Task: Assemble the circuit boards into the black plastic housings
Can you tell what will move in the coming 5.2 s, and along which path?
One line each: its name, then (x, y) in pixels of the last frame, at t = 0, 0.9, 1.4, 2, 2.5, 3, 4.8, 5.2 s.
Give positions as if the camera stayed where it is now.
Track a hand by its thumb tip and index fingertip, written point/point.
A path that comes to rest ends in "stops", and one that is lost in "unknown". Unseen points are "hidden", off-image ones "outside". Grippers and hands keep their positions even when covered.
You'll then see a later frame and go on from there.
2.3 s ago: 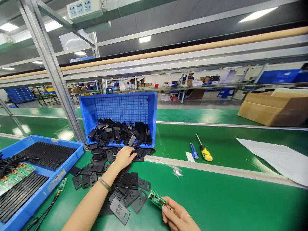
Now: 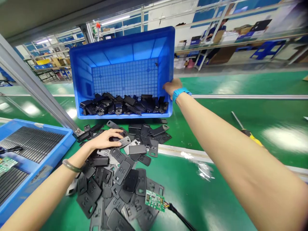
large blue plastic bin: (123, 77) hidden hidden (125, 83) (121, 88) (124, 83) (124, 77) (124, 76)
pile of black plastic housing parts: (118, 176) (122, 175) (111, 167) (117, 187) (119, 174) (121, 170) (121, 175) (121, 176)
left hand: (121, 143)/(124, 140) (134, 141)/(135, 138) (179, 133)/(171, 119) (153, 161)/(154, 146) (88, 135)/(86, 130) (101, 128)/(97, 125) (129, 130)/(122, 125) (128, 136)/(120, 136)

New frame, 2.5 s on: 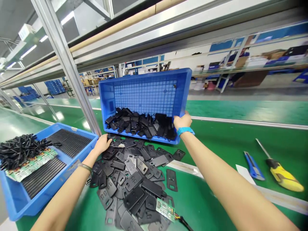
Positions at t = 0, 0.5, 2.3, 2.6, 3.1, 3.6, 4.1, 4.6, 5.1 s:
large blue plastic bin: (143, 106) (146, 102) (144, 98) (145, 97) (144, 97) (143, 97) (142, 102) (144, 109) (144, 113)
left hand: (111, 139)/(109, 135) (121, 136)/(117, 132) (145, 140)/(139, 136) (144, 145)/(137, 144) (158, 147)/(160, 140) (151, 150)/(148, 145) (141, 152)/(143, 151) (111, 188)/(106, 161) (128, 141)/(126, 139)
right hand: (176, 117)/(178, 113) (175, 112)/(175, 109) stops

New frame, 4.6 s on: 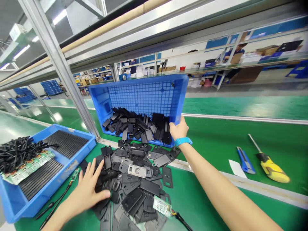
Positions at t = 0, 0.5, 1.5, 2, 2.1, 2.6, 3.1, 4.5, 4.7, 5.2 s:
large blue plastic bin: (140, 109) (139, 113) (139, 115) (140, 117) (140, 116) (124, 124) stops
green circuit board with black cables: (162, 207) (162, 207) (162, 207) (162, 207) (162, 207) (156, 195) (150, 186) (169, 222) (172, 219) (170, 227)
black plastic housing shell: hidden hidden hidden hidden hidden hidden hidden (153, 197) outside outside
pile of black plastic housing parts: (130, 183) (132, 181) (131, 182) (130, 185) (129, 184) (129, 173) (128, 169) (120, 167) stops
left hand: (108, 189)/(103, 163) (124, 142)/(122, 139) (119, 153)/(122, 148) outside/(100, 184) outside/(103, 184) (124, 192)/(116, 159) (109, 197)/(96, 167) (158, 216)/(160, 194) outside/(177, 222) outside/(168, 204)
right hand: (172, 124)/(174, 117) (171, 123)/(173, 117) (172, 125)/(174, 120) (172, 125)/(175, 119) (170, 127)/(178, 119) (132, 215)/(130, 177) (167, 214)/(164, 197) outside outside outside

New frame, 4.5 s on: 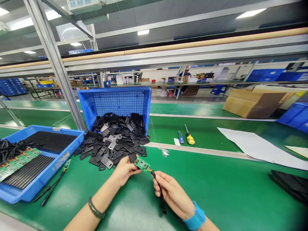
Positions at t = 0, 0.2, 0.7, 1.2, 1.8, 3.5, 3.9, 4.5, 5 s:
green circuit board with black cables: (142, 164) (143, 164) (143, 168) (141, 169) (141, 173) (139, 164) (141, 169) (147, 179) (146, 182)
black plastic housing shell: (133, 158) (141, 169) (141, 172) (140, 173) (140, 176) hidden hidden (142, 181) (143, 184)
left hand: (136, 166)/(137, 156) (143, 168)/(146, 163) (144, 170)/(141, 158) (142, 168)/(143, 162) (141, 166)/(142, 165) unknown
right hand: (155, 174)/(154, 180) (155, 174)/(155, 179) (155, 177)/(156, 183) (152, 178)/(154, 186) (147, 180)/(150, 192) (141, 178)/(145, 177) unknown

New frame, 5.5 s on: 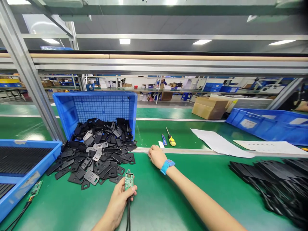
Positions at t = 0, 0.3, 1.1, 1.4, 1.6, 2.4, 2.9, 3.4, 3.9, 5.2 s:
green circuit board with black cables: (129, 182) (127, 180) (135, 186) hidden hidden hidden hidden hidden hidden hidden
green circuit board with black cables: (36, 189) (36, 189) (36, 189) (36, 189) (36, 189) (29, 188) (132, 182) (141, 174) (140, 173) (132, 179)
black plastic housing shell: (129, 180) (128, 180) (134, 187) (137, 189) (138, 190) (185, 172) stops
flat black plastic housing cover: hidden (126, 158) (140, 188) (139, 188) (139, 190) (185, 172) stops
left hand: (137, 185)/(135, 177) (135, 184)/(131, 175) (148, 203)/(144, 185) (148, 199)/(146, 188) (146, 198)/(145, 185) (41, 199)/(45, 192) (110, 186)/(117, 179) (121, 160)/(124, 157) (135, 175)/(132, 163) (136, 177)/(135, 170)
right hand: (147, 152)/(146, 155) (128, 160)/(132, 156) (142, 175)/(142, 176) (142, 176)/(142, 174) (142, 175)/(141, 185) (156, 182)/(153, 172) (135, 190)/(130, 190) (147, 178)/(144, 178) (150, 175)/(150, 174) (144, 188)/(137, 183)

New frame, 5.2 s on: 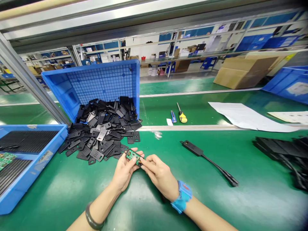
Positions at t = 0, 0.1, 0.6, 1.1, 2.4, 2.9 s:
green circuit board with black cables: (133, 157) (133, 157) (130, 159) (130, 159) (136, 169) (129, 163)
black plastic housing shell: (133, 157) (133, 158) (131, 159) (131, 159) (137, 168) (132, 161)
left hand: (136, 156)/(135, 149) (135, 155)/(135, 151) (134, 156)/(131, 152) (134, 156)/(132, 153) (143, 170)/(145, 170) (137, 159)/(138, 158)
right hand: (144, 166)/(137, 161) (143, 167)/(137, 162) (138, 170)/(144, 175) (138, 167)/(140, 174) (142, 164)/(140, 166) (157, 135)/(157, 138)

